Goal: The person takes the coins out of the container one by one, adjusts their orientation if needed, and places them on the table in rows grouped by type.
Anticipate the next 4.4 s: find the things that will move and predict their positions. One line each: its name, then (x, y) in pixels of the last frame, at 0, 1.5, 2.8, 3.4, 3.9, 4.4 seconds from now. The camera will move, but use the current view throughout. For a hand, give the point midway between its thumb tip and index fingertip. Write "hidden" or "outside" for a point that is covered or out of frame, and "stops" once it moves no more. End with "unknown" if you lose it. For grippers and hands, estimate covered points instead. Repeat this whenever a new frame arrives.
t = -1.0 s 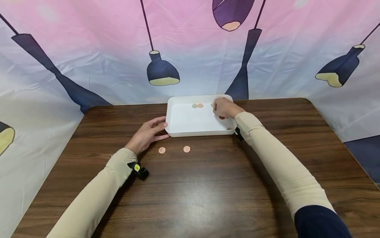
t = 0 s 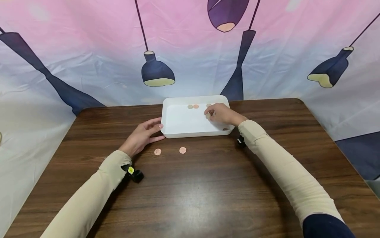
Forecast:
gold coin: (208, 116) (184, 133) (156, 167) (154, 168) stops
right hand: (202, 116) (179, 136) (151, 169) (151, 168) (155, 157) (189, 115)

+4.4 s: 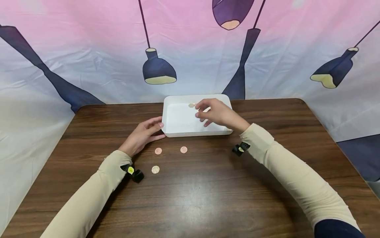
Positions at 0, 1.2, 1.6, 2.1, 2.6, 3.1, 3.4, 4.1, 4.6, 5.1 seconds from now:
gold coin: hidden (208, 108) (205, 114) (204, 113) (204, 112) (205, 113) (204, 114) (205, 116) (201, 125) (191, 153)
right hand: (191, 114) (205, 107) (203, 111) (201, 112) (200, 113) (200, 112) (198, 114) (201, 115) (197, 125) (186, 155)

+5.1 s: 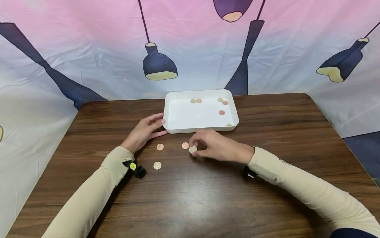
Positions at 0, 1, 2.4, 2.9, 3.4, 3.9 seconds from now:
gold coin: (192, 149) (184, 162) stops
right hand: (187, 151) (178, 164) (180, 163) (204, 117) (215, 112) (212, 115)

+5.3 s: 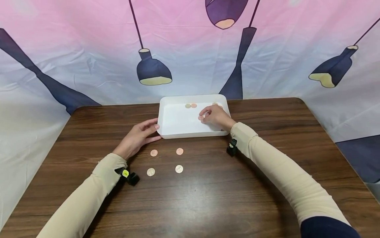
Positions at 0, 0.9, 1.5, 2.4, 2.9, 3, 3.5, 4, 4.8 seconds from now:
copper coin: (201, 118) (201, 121) (201, 119) (201, 138) (198, 150) (197, 151) (197, 149) (203, 150) (202, 149)
right hand: (196, 119) (196, 121) (196, 121) (197, 141) (193, 153) (192, 153) (192, 151) (199, 151) (199, 150)

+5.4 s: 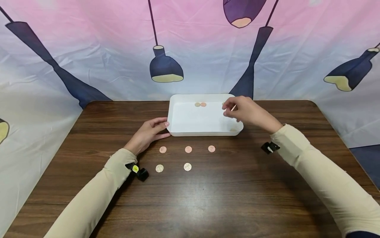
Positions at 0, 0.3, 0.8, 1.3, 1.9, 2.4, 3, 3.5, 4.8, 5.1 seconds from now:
copper coin: (226, 110) (224, 111) (221, 113) (216, 116) (216, 119) (216, 119) (215, 119) (215, 119) (212, 124) (212, 124)
right hand: (219, 113) (219, 109) (217, 112) (212, 119) (212, 117) (211, 119) (209, 118) (209, 120) (206, 125) (207, 126)

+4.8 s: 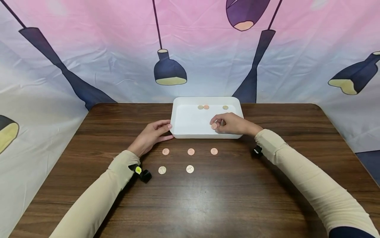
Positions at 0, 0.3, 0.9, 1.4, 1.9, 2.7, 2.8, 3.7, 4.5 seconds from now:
copper coin: (214, 126) (215, 126) (218, 126) (220, 143) (219, 156) (217, 165) (218, 166) (235, 150) (238, 150)
right hand: (209, 127) (209, 128) (213, 128) (216, 145) (215, 159) (213, 168) (214, 168) (231, 152) (233, 152)

